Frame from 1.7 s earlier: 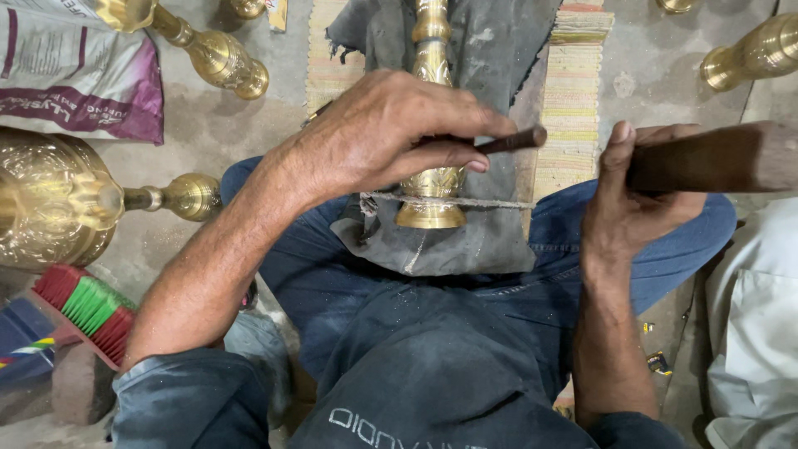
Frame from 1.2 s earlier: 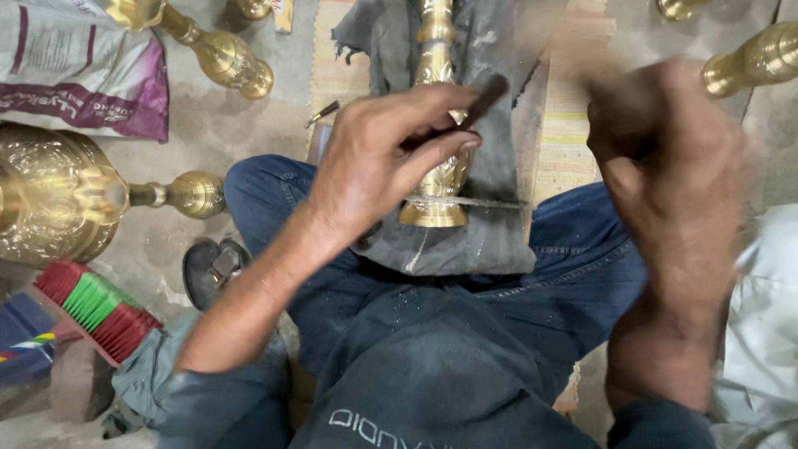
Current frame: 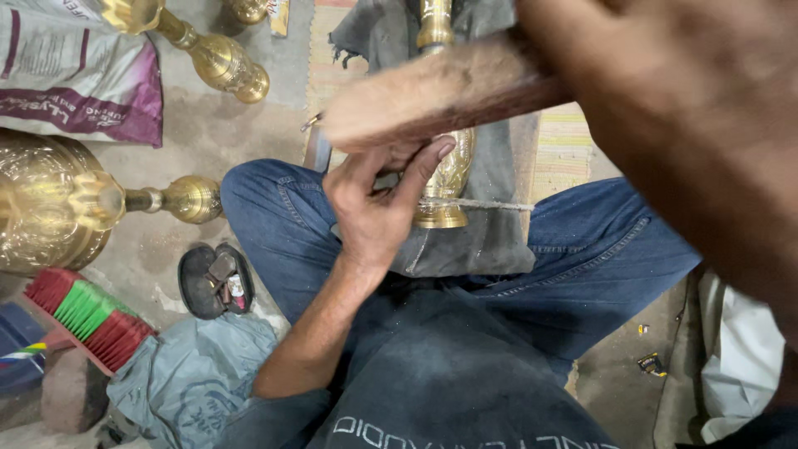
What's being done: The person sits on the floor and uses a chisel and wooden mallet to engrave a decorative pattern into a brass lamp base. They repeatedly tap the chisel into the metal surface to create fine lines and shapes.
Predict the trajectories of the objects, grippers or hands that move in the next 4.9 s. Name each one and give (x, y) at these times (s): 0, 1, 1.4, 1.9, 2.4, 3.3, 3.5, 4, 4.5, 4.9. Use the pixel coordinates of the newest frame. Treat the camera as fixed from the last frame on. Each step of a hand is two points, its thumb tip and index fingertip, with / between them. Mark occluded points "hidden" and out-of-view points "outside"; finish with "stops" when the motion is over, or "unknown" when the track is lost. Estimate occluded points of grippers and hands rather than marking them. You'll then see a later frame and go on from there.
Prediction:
dark metal chisel: hidden (354, 61) (375, 54) (362, 57) (377, 108) (399, 119) (371, 107) (372, 108) (369, 108) (393, 116)
wooden block mallet: (468, 85) (468, 68) (469, 87) (457, 71) (452, 84) (501, 97) (483, 91) (471, 96) (485, 96) (506, 93)
engraved brass vase-shaped lamp base: (446, 140) (429, 106) (433, 110) (428, 105) (428, 107) (444, 98) (438, 102) (433, 103) (436, 99) (443, 96)
left hand: (441, 151)/(421, 137) (361, 56)/(359, 39) (395, 64)/(379, 39) (377, 61)/(362, 36) (385, 123)/(384, 120) (399, 135)/(394, 116) (381, 123)/(384, 119) (383, 126)/(384, 121) (381, 128)/(384, 119) (397, 134)/(393, 119)
right hand: (571, 51)/(553, 20) (436, 143)/(457, 84) (444, 146)/(454, 82) (438, 120)/(475, 62) (417, 155)/(468, 85) (469, 155)/(489, 72) (453, 168)/(490, 68) (446, 170)/(489, 64) (467, 157)/(489, 64) (469, 149)/(485, 57)

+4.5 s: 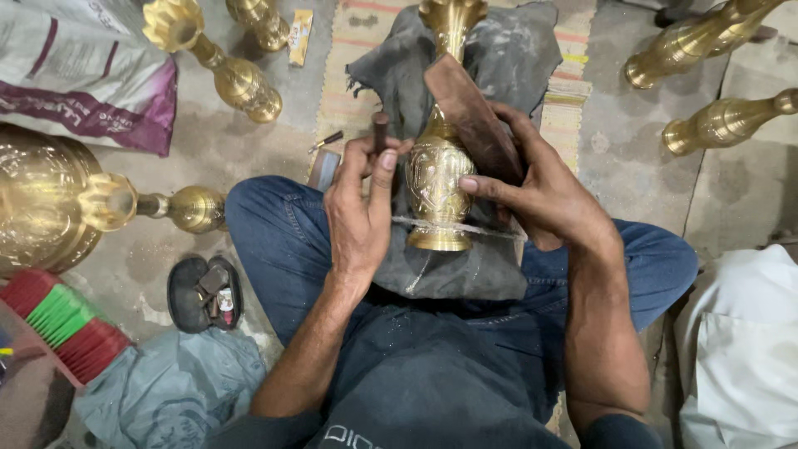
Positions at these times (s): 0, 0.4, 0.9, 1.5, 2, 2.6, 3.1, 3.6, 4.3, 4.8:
dark metal chisel: (379, 137) (401, 146) (392, 138) (382, 145) (389, 149) (392, 157) (436, 101) (454, 99) stops
wooden block mallet: (484, 136) (503, 134) (487, 128) (485, 138) (493, 143) (486, 135) (531, 60) (511, 32) (564, 21) (574, 26)
left hand: (389, 156)/(391, 148) (405, 162)/(401, 148) (402, 155)/(397, 156) (392, 158)/(392, 158) (395, 164)/(391, 161) (400, 171)/(393, 165) (453, 120)/(446, 101) (464, 124)/(462, 94) stops
right hand: (465, 189)/(489, 108) (468, 182)/(484, 102) (446, 196)/(478, 115) (453, 204)/(485, 119) (460, 198)/(480, 129) (450, 191)/(472, 132) (510, 118)/(543, 78) (522, 77)/(535, 34) (539, 60)/(557, 55) (549, 54)/(572, 46)

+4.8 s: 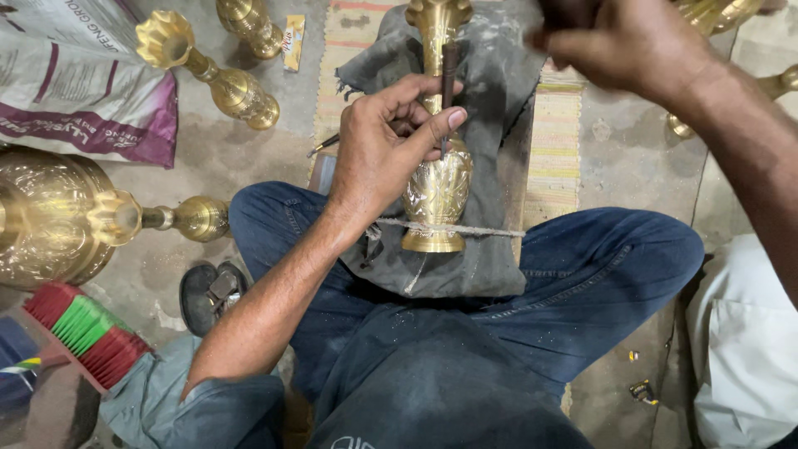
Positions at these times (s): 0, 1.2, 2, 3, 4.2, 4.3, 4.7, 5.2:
dark metal chisel: (448, 97) (452, 98) (453, 100) (444, 94) (456, 112) (458, 110) (457, 109) (449, 96)
wooden block mallet: (567, 12) (530, 16) (514, 36) (557, 29) (514, 30) (517, 31) (527, 34) (552, 27)
left hand: (459, 116)/(457, 85) (460, 120)/(460, 88) (460, 120)/(463, 86) (454, 114)/(455, 82) (463, 134)/(467, 96) (462, 135)/(465, 103) (462, 139)/(466, 107) (458, 115)/(459, 89)
right hand: (543, 43)/(567, 33) (545, 56)/(556, 33) (546, 62)/(563, 58) (554, 42)/(568, 46) (556, 39)/(586, 38) (560, 48)/(585, 36) (566, 60)/(589, 39) (543, 63)/(567, 25)

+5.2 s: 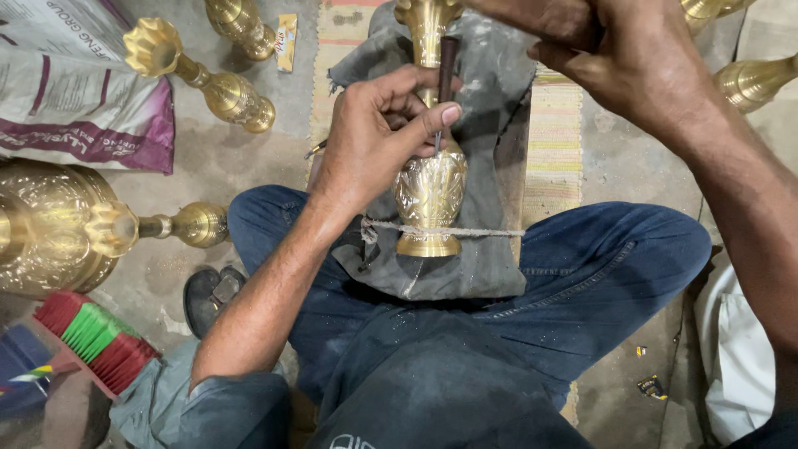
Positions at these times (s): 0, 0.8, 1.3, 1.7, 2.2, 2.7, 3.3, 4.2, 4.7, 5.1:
dark metal chisel: (444, 94) (447, 93) (449, 93) (437, 91) (444, 94) (446, 93) (440, 101) (443, 109) (427, 111) (434, 111)
wooden block mallet: (549, 17) (526, 22) (521, 28) (574, 15) (577, 44) (517, 29) (566, 22) (516, 25) (574, 30) (517, 41)
left hand: (454, 113)/(454, 86) (457, 108)/(458, 81) (458, 112)/(460, 80) (447, 106)/(454, 76) (450, 112)/(456, 80) (452, 113)/(460, 81) (449, 123)/(449, 83) (449, 136)/(441, 96) (441, 131)/(437, 90) (446, 136)/(439, 94)
right hand: (541, 55)/(565, 14) (542, 51)/(563, 51) (545, 64)/(566, 41) (555, 43)/(582, 44) (530, 53)/(555, 45) (539, 57)/(557, 51) (540, 51)/(560, 40) (571, 60)/(603, 49) (577, 60)/(607, 43) (573, 68)/(583, 41)

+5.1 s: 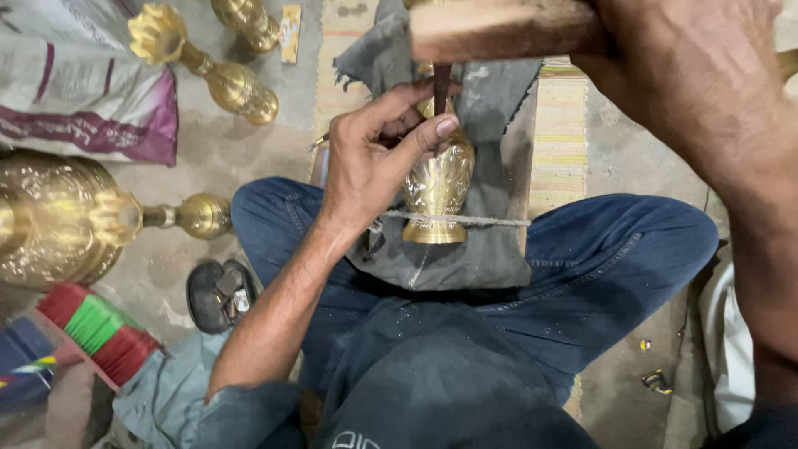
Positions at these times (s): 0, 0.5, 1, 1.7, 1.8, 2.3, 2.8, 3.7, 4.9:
dark metal chisel: (440, 100) (442, 102) (444, 122) (444, 124) (445, 123) (438, 118) (445, 117) (444, 114) (440, 111)
wooden block mallet: (524, 29) (585, 25) (520, 40) (518, 61) (530, 31) (520, 54) (546, 29) (596, 31) (597, 28)
left hand: (452, 125)/(445, 83) (451, 129)/(449, 87) (452, 150)/(437, 110) (451, 150)/(438, 107) (450, 152)/(439, 111) (451, 141)/(441, 100) (451, 148)/(445, 106) (454, 144)/(442, 100) (451, 138)/(442, 97)
right hand: (580, 56)/(591, 28) (577, 60)/(594, 22) (572, 70)/(586, 20) (564, 75)/(579, 49) (572, 73)/(588, 49) (580, 39)/(587, 52) (579, 64)/(597, 45) (569, 48)/(588, 42) (574, 40)/(592, 53)

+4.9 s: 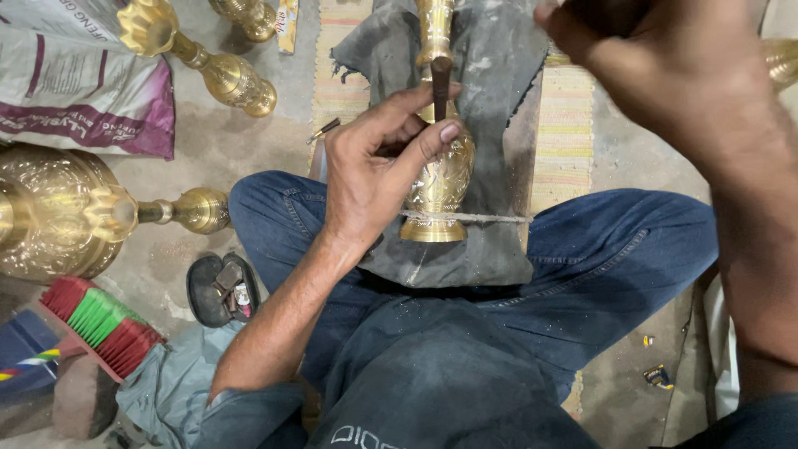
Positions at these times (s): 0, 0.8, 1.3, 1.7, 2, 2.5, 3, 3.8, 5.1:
dark metal chisel: (440, 104) (446, 104) (447, 102) (443, 101) (445, 99) (446, 98) (442, 98) (444, 101) (365, 124)
wooden block mallet: (605, 15) (510, 27) (594, 26) (622, 47) (515, 31) (518, 21) (518, 33) (511, 32) (473, 102)
left hand: (451, 132)/(442, 89) (457, 131)/(453, 87) (455, 133)/(451, 92) (453, 129)/(446, 81) (452, 125)/(444, 86) (456, 128)/(452, 80) (453, 123)/(442, 78) (455, 128)/(447, 83) (375, 136)/(378, 129)
right hand: (581, 29)/(599, 42) (564, 49)/(597, 30) (575, 50)/(589, 32) (581, 43)/(598, 24) (576, 32)/(595, 30) (573, 46)/(609, 30) (583, 44)/(604, 29) (583, 50)/(606, 35) (459, 185)/(486, 70)

